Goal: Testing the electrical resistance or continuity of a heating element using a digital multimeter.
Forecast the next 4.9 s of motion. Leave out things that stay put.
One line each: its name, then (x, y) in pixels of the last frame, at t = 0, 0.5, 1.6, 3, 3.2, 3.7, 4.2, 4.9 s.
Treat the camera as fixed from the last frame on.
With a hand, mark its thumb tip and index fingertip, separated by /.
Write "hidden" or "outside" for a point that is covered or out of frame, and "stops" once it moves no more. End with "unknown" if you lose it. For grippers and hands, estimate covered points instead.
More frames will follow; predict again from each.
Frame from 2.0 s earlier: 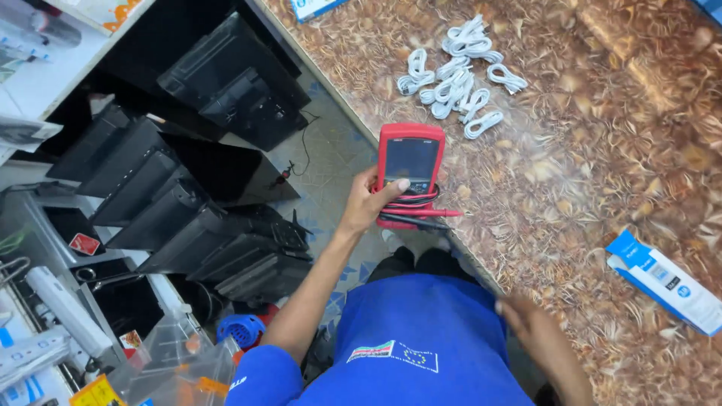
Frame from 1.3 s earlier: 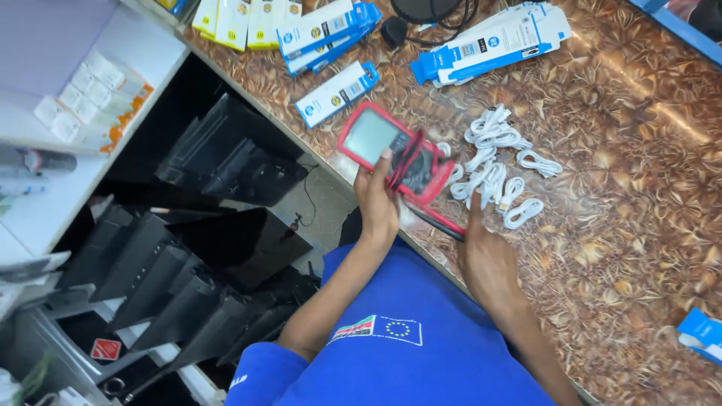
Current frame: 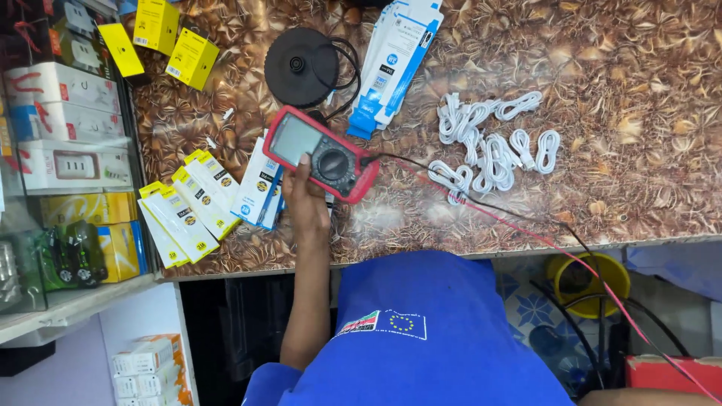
red digital multimeter: (320, 155) (382, 179) (381, 171) (428, 195) (423, 193) (409, 178) (398, 158) (392, 151)
left hand: (303, 154)/(302, 147) (372, 184)/(370, 164) (369, 172)/(359, 165) (408, 221)/(414, 199) (392, 218)/(403, 192) (367, 165)/(377, 159) (373, 155)/(363, 143) (399, 169)/(392, 185)

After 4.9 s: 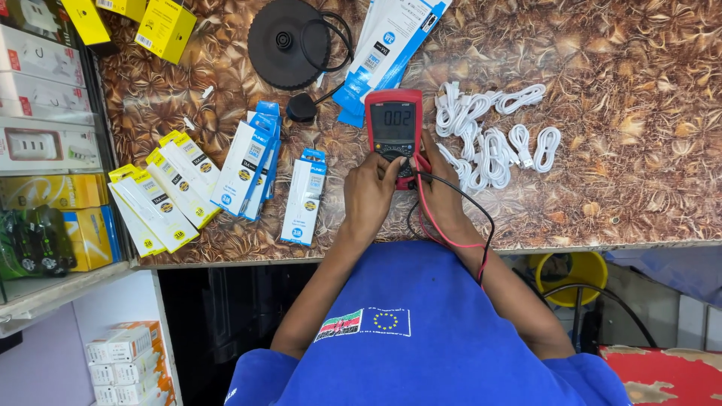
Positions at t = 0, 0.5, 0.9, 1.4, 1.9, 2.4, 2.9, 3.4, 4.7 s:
red test probe with lead: hidden hidden hidden hidden hidden (449, 183) (490, 216) (471, 218) (413, 230)
black test probe with lead: hidden hidden hidden hidden hidden hidden (484, 235) (466, 234) (419, 252)
black three-pin plug: (300, 108) (300, 108) (300, 108) (300, 108) (300, 108) (300, 108) (326, 146) (352, 186) (379, 200)
left hand: (401, 159)/(392, 175) (405, 162)/(395, 166) (406, 166)/(397, 166) (395, 164)/(402, 162) (379, 155)/(390, 147) (366, 151)/(368, 147) (319, 124)/(316, 105) (337, 170)/(356, 166) (400, 225)/(399, 203)
right hand: (414, 158)/(423, 125) (416, 162)/(427, 118) (422, 162)/(428, 123) (422, 167)/(430, 127) (411, 166)/(424, 128) (440, 173)/(439, 145) (459, 203)/(441, 182) (432, 200)/(423, 212) (390, 232)/(391, 213)

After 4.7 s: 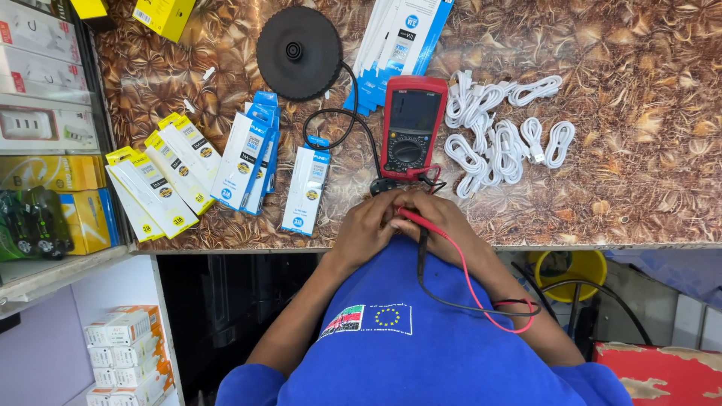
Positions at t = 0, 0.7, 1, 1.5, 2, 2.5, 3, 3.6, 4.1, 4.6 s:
red test probe with lead: (417, 220) (280, 220) (271, 204) (352, 227) (361, 235) (291, 161) (296, 70) (277, 106) (262, 115) (273, 100)
black test probe with lead: (423, 242) (538, 204) (690, 178) (466, 232) (434, 241) (444, 232) (446, 230) (450, 202) (435, 186) (395, 169)
round black kettle base: (299, 53) (299, 53) (299, 53) (299, 53) (299, 53) (299, 53) (299, 50) (314, 79) (317, 91) (317, 91)
left hand: (404, 214)/(404, 192) (294, 182)/(307, 175) (248, 191)/(300, 164) (371, 210)/(372, 201) (381, 217)/(380, 212) (298, 127)/(297, 119) (300, 46)/(293, 26) (287, 78)/(279, 70) (276, 92)/(277, 79) (288, 76)/(293, 70)
right hand: (395, 222)/(395, 202) (532, 182)/(544, 191) (716, 179)/(680, 165) (431, 212)/(433, 204) (406, 220)/(410, 213) (418, 213)/(422, 206) (418, 212)/(425, 204) (423, 180)/(425, 174) (409, 167)/(411, 159) (368, 160)/(363, 147)

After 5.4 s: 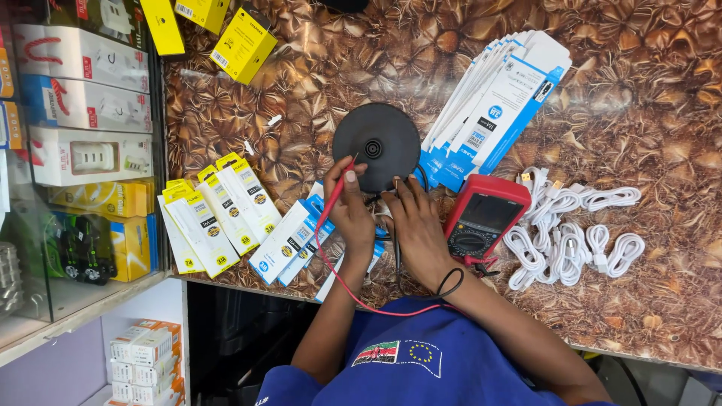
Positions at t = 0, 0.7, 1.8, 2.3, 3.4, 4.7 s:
red test probe with lead: (336, 193) (324, 174) (334, 167) (330, 166) (335, 166) (342, 167)
black test probe with lead: (397, 248) (397, 242) (394, 235) (396, 237) (407, 238) (482, 331)
black three-pin plug: (384, 206) (379, 199) (377, 193) (376, 194) (382, 196) (438, 288)
left hand: (348, 176)/(350, 159) (334, 162)/(341, 149) (344, 151)/(348, 137) (338, 150)/(343, 136) (347, 148)/(352, 136) (354, 160)/(358, 146)
right hand: (380, 215)/(383, 193) (377, 212)/(377, 189) (377, 207)/(373, 186) (378, 206)/(373, 185) (383, 215)/(379, 191) (454, 312)/(459, 308)

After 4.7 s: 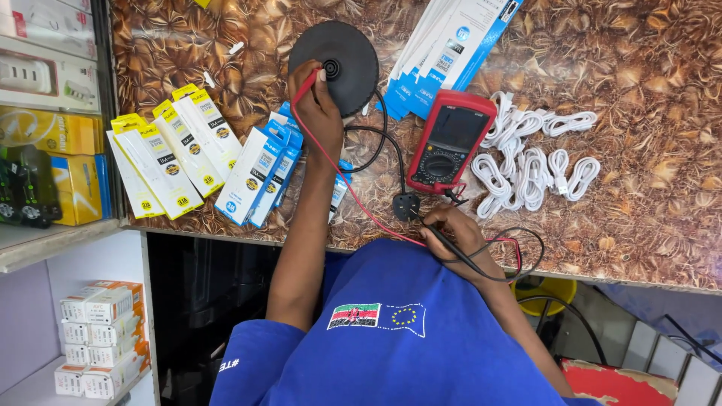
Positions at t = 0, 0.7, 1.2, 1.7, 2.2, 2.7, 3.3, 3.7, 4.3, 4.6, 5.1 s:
black test probe with lead: (449, 245) (441, 240) (446, 239) (447, 241) (448, 223) (444, 222) (443, 220) (443, 219) (446, 218) (455, 216) (455, 217)
right hand: (422, 229)/(426, 225) (417, 228)/(418, 219) (425, 224)/(428, 219) (426, 225)/(429, 220) (417, 219)/(414, 209) (411, 219)/(412, 213) (410, 218)/(412, 213) (411, 217)/(413, 214) (411, 217)/(412, 212) (417, 214)/(420, 210) (421, 212)/(423, 209)

